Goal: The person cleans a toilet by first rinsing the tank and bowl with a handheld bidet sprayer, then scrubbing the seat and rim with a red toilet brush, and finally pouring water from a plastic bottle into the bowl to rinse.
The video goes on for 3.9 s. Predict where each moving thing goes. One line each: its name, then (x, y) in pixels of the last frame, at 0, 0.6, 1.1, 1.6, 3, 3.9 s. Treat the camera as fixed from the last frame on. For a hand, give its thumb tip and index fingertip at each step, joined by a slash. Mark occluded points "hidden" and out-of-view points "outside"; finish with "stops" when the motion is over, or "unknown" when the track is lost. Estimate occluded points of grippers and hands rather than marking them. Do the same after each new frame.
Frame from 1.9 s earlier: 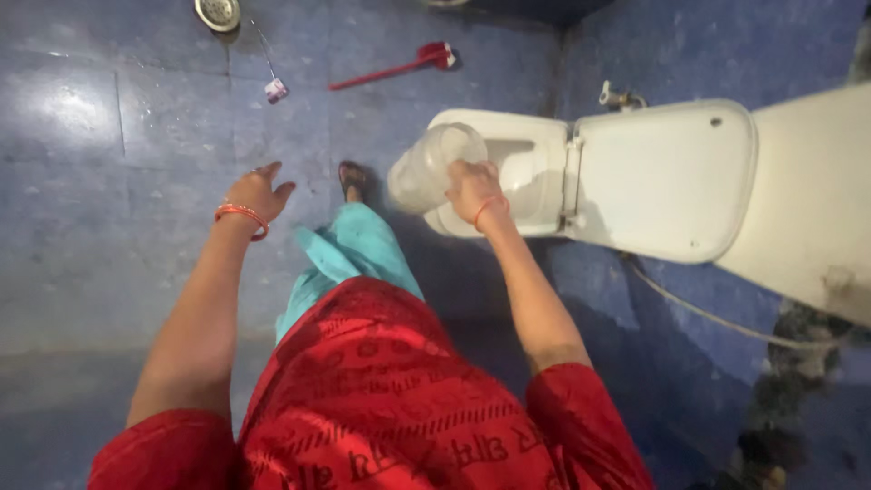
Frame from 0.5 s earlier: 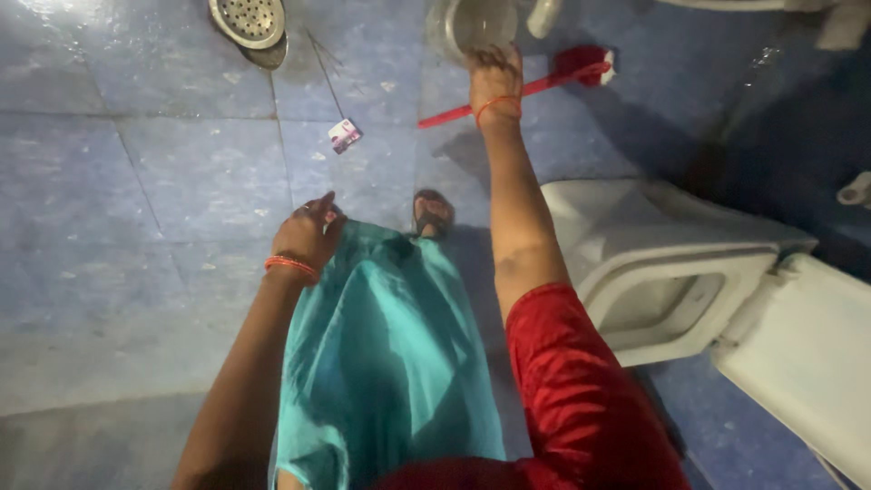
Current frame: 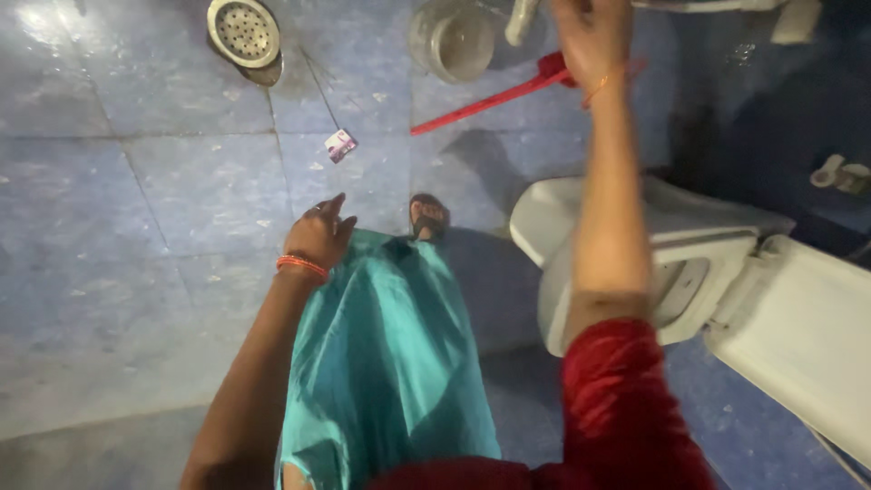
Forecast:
left hand: (352, 221)/(341, 198) (356, 216)/(344, 190) (357, 216)/(347, 190) (347, 120)/(365, 112) (381, 72)/(387, 44) (387, 209)/(373, 174)
right hand: outside/(563, 2) (493, 65)/(494, 55) (473, 93)/(469, 79) (502, 19)/(483, 8) (413, 114)/(402, 96) unknown

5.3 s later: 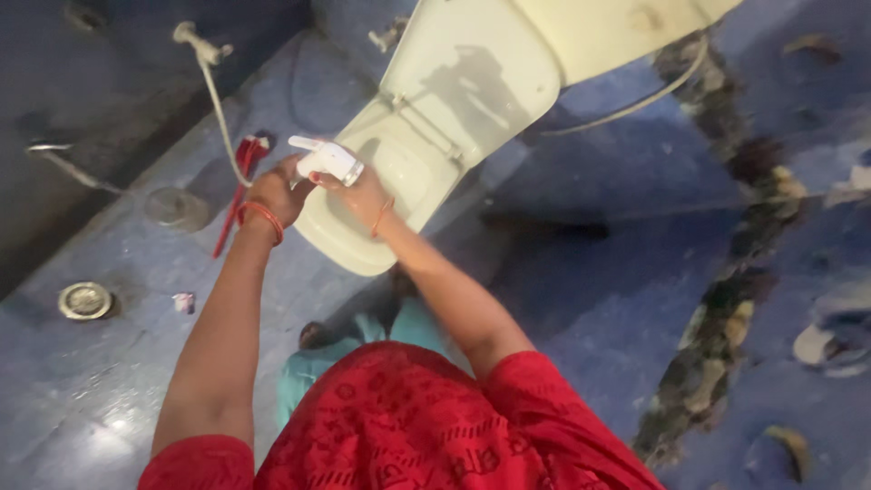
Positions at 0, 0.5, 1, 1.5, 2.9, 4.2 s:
white handheld bidet sprayer: (324, 161) (392, 115) (418, 100) (380, 4) outside outside
white toilet lid: (472, 75) (472, 75) (472, 75) (472, 75) (413, 79) (337, 189)
left hand: (313, 181)/(306, 161) (388, 141)/(367, 120) (400, 107)/(403, 129) (360, 21)/(373, 48) outside/(355, 19) (324, 5)/(336, 24)
right hand: (314, 181)/(317, 154) (403, 108)/(409, 93) (437, 88)/(415, 67) (466, 104)/(472, 82) (454, 23)/outside (445, 7)/outside

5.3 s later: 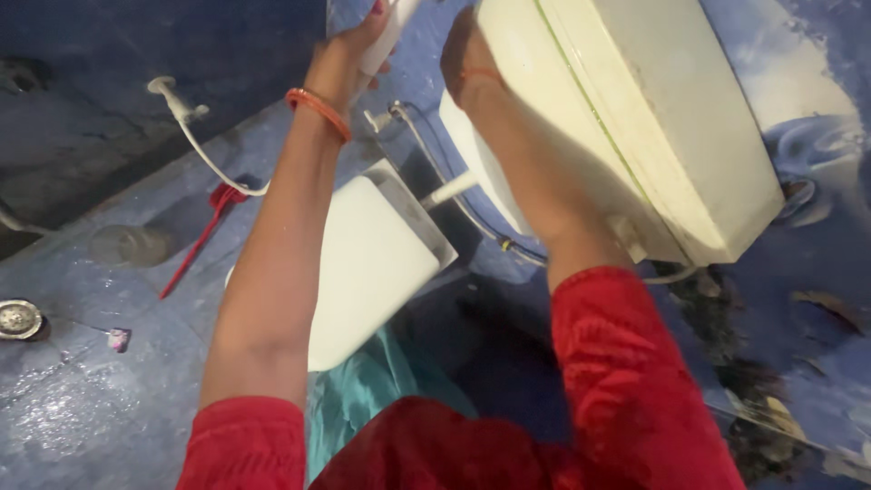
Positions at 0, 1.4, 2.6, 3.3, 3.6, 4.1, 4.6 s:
white handheld bidet sprayer: (389, 27) (434, 147) (413, 139) (491, 188) (508, 209) (511, 210) (545, 237)
left hand: (376, 8)/(391, 40) (416, 147)/(416, 168) (404, 130)/(415, 128) (460, 193)/(458, 202) (484, 207)/(480, 216) (484, 210)/(484, 212) (525, 241)/(516, 243)
right hand: (469, 30)/(457, 8) (466, 115)/(457, 89) unknown

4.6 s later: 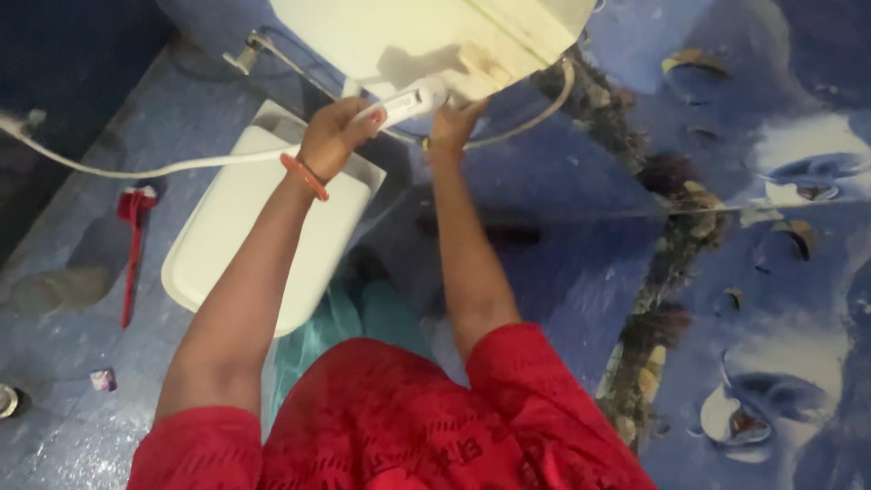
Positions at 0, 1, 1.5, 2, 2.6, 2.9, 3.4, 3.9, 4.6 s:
white handheld bidet sprayer: (401, 105) (420, 98) (401, 84) (400, 102) (397, 103) (393, 81) (380, 43) (263, 59) (247, 143)
left hand: (378, 116)/(378, 124) (401, 110)/(399, 110) (388, 100)/(381, 105) (384, 114)/(379, 122) (385, 113)/(378, 124) (381, 92)/(376, 97) (360, 63)/(361, 66) (240, 90)/(255, 106) (224, 157)/(222, 161)
right hand: (452, 86)/(483, 76) (532, 74)/(520, 56) (467, 77)/(452, 74) (454, 93)/(445, 84) (440, 87)/(432, 87) (429, 73)/(422, 66) (439, 79)/(434, 48) (337, 5)/outside (277, 142)/(268, 138)

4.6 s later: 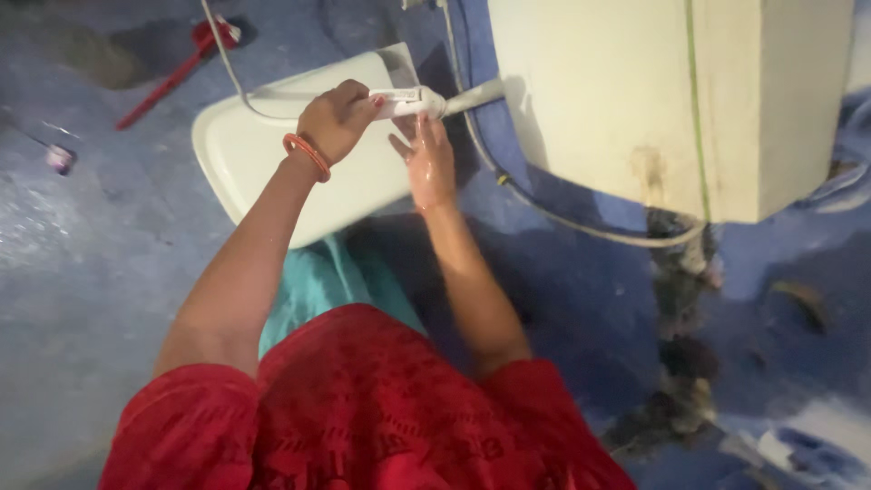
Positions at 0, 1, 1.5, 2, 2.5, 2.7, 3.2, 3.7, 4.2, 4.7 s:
white handheld bidet sprayer: (400, 102) (359, 129) (339, 141) (360, 144) (374, 108) (377, 99) (387, 165) (324, 171) (292, 165) (239, 154)
left hand: (376, 102)/(366, 100) (341, 152)/(318, 107) (327, 135)/(321, 166) (351, 144)/(332, 171) (367, 110)/(348, 136) (371, 102)/(351, 127) (387, 167)/(362, 179) (317, 175)/(299, 185) (282, 168)/(268, 178) (227, 157)/(210, 170)
right hand: (424, 118)/(413, 105) (356, 112)/(357, 111) (354, 146)/(334, 113) (386, 219)/(370, 211) (411, 215)/(405, 212) (412, 211)/(411, 209) (394, 191)/(424, 173) (338, 201)/(344, 179) (349, 139)/(368, 110) (338, 129)/(355, 100)

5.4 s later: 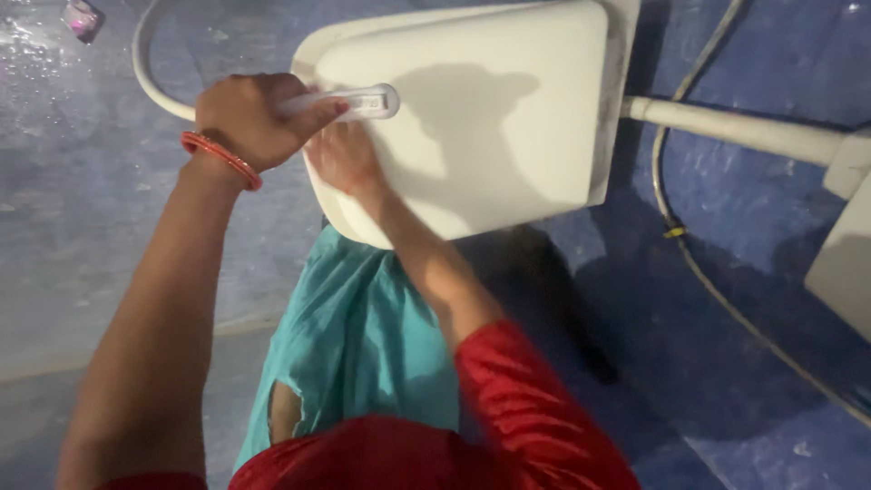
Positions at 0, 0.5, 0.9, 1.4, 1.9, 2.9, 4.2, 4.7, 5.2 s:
white handheld bidet sprayer: (348, 103) (365, 188) (443, 259) (533, 265) (631, 265) (329, 224) (304, 184) (459, 231) (690, 293)
white toilet lid: (460, 120) (460, 120) (460, 120) (460, 120) (460, 120) (460, 120) (441, 137) (618, 169) (765, 183)
left hand: (338, 108)/(298, 112) (361, 196)/(324, 190) (447, 268)/(413, 246) (537, 278)/(499, 262) (641, 275)/(592, 256) (340, 232)/(293, 206) (290, 190)/(259, 173) (431, 243)/(405, 218) (681, 309)/(615, 270)
right hand: (306, 135)/(305, 95) (400, 153)/(429, 110) (412, 217)/(436, 189) (497, 228)/(530, 209) (584, 213)/(617, 210) (359, 239)/(357, 216) (422, 228)/(408, 222) (619, 280)/(607, 275) outside/(847, 267)

